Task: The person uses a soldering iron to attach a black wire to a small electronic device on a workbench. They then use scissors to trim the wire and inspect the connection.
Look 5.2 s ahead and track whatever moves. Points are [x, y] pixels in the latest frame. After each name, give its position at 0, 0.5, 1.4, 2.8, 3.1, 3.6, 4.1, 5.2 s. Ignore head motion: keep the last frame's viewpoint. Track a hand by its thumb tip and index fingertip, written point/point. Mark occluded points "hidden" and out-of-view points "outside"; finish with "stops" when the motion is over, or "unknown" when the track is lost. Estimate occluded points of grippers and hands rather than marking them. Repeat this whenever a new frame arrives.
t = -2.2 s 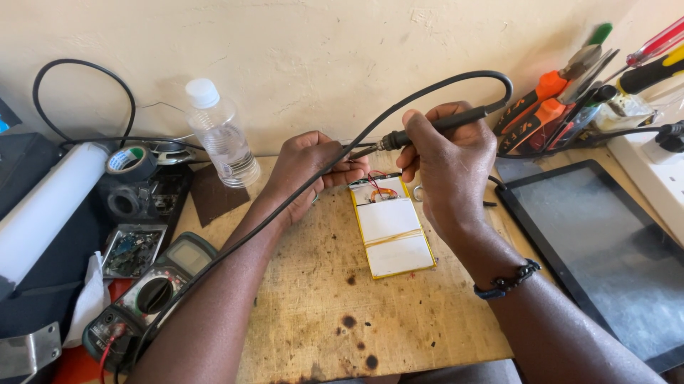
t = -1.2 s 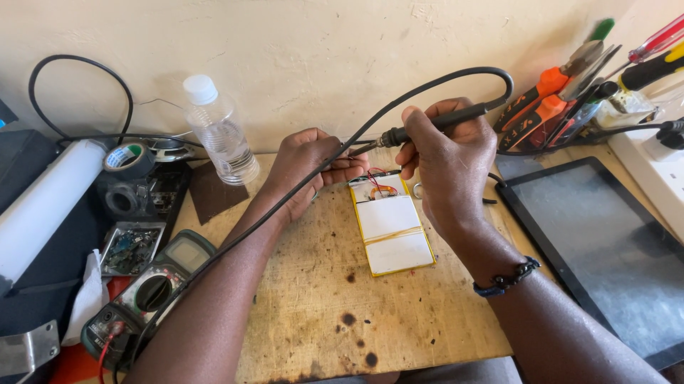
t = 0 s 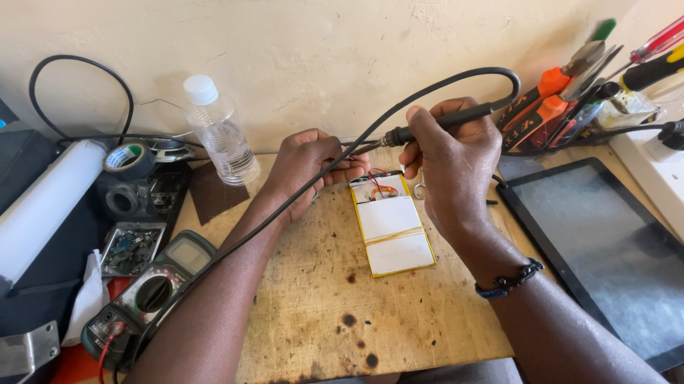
black soldering iron: [427, 128] [428, 128] [425, 128] [449, 117] [453, 115] [449, 117] [429, 129] [412, 137]
short black wire: [359, 169] [360, 168] [360, 168] [355, 169] [365, 173] [358, 194] [358, 201] [356, 201]
left hand: [344, 148]/[348, 150] [343, 150]/[348, 152] [344, 148]/[347, 150] [337, 164]/[342, 158] [357, 169]/[362, 165] [352, 180]/[354, 186] [343, 192]/[338, 206] [340, 190]/[346, 200]
right hand: [415, 117]/[418, 122] [414, 117]/[417, 122] [411, 117]/[415, 121] [447, 93]/[456, 112] [450, 91]/[459, 112] [446, 93]/[456, 109] [419, 119]/[429, 125] [403, 145]/[408, 146]

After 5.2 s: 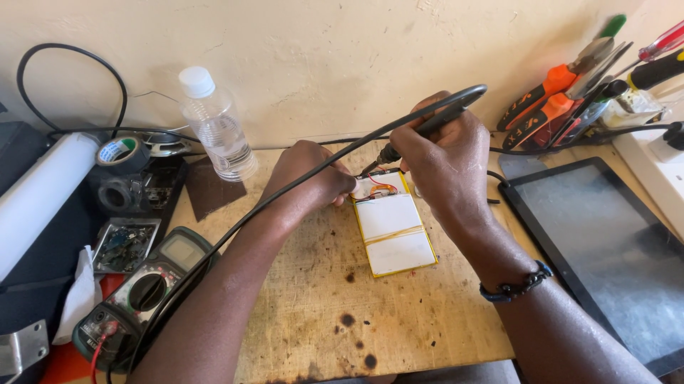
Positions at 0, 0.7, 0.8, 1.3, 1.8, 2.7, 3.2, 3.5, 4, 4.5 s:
right hand: [406, 141]/[411, 143] [400, 140]/[398, 127] [402, 139]/[401, 126] [407, 137]/[404, 122] [406, 144]/[403, 128] [400, 147]/[394, 138] [400, 152]/[394, 140] [397, 149]/[393, 138] [401, 139]/[404, 132] [401, 142]/[404, 137]

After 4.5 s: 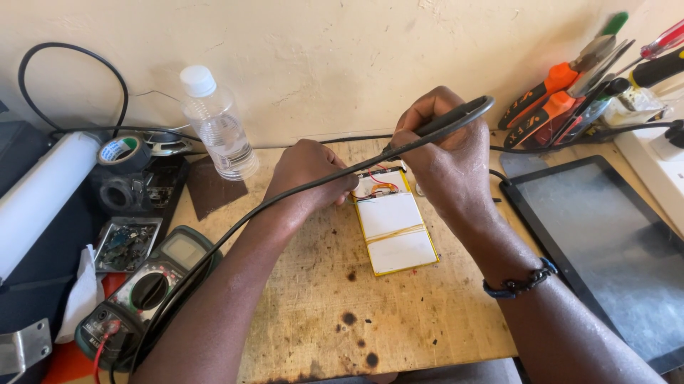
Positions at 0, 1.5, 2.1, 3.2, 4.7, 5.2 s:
black soldering iron: [425, 130] [80, 221] [58, 261] [109, 244] stops
short black wire: [358, 197] [370, 205] stops
left hand: [346, 184]/[350, 195] [371, 145]/[351, 165] [349, 141]/[336, 160] [363, 173]/[367, 171] [365, 180]/[367, 185] [345, 174]/[347, 175]
right hand: [401, 141]/[404, 135] [120, 218]/[109, 213] [104, 240]/[94, 247] [439, 150]/[428, 158] [434, 159]/[427, 162] [434, 160]/[426, 161]

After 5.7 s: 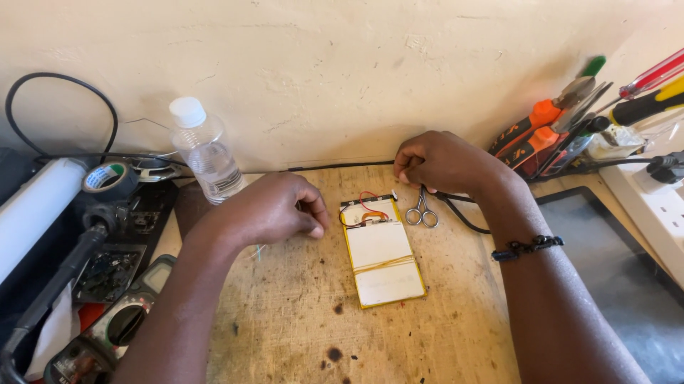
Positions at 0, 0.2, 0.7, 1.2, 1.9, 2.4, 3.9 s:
left hand: [321, 240]/[322, 235] [310, 255]/[314, 249] [328, 175]/[331, 174] [316, 181]/[323, 186] [333, 203]/[338, 207] [335, 216]/[337, 215] [299, 191]/[305, 195]

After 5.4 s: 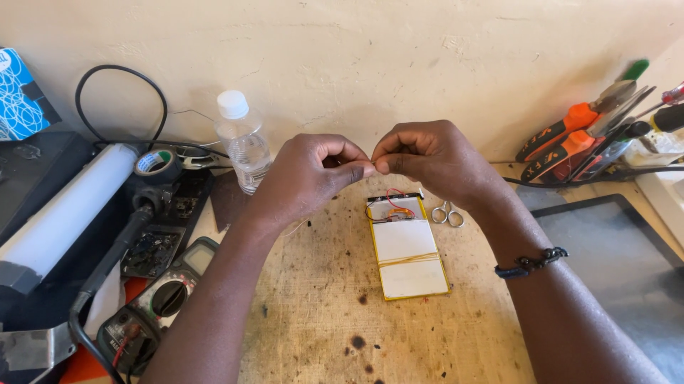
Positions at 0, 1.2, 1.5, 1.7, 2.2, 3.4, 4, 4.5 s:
thin green wire: [373, 165] [371, 168] [367, 168] [368, 168] [370, 161] [366, 166] [369, 180] [365, 171]
left hand: [372, 168]/[373, 166] [365, 176]/[365, 173] [361, 174]/[362, 171] [363, 174]/[363, 170] [366, 164]/[364, 169] [366, 174]/[362, 172] [367, 143]/[373, 151] [365, 129]/[366, 140]
right hand: [376, 167]/[374, 160] [377, 172]/[374, 165] [383, 167]/[378, 158] [381, 175]/[377, 160] [377, 166]/[377, 159] [389, 160]/[385, 153] [386, 168]/[381, 156] [376, 193]/[369, 179]

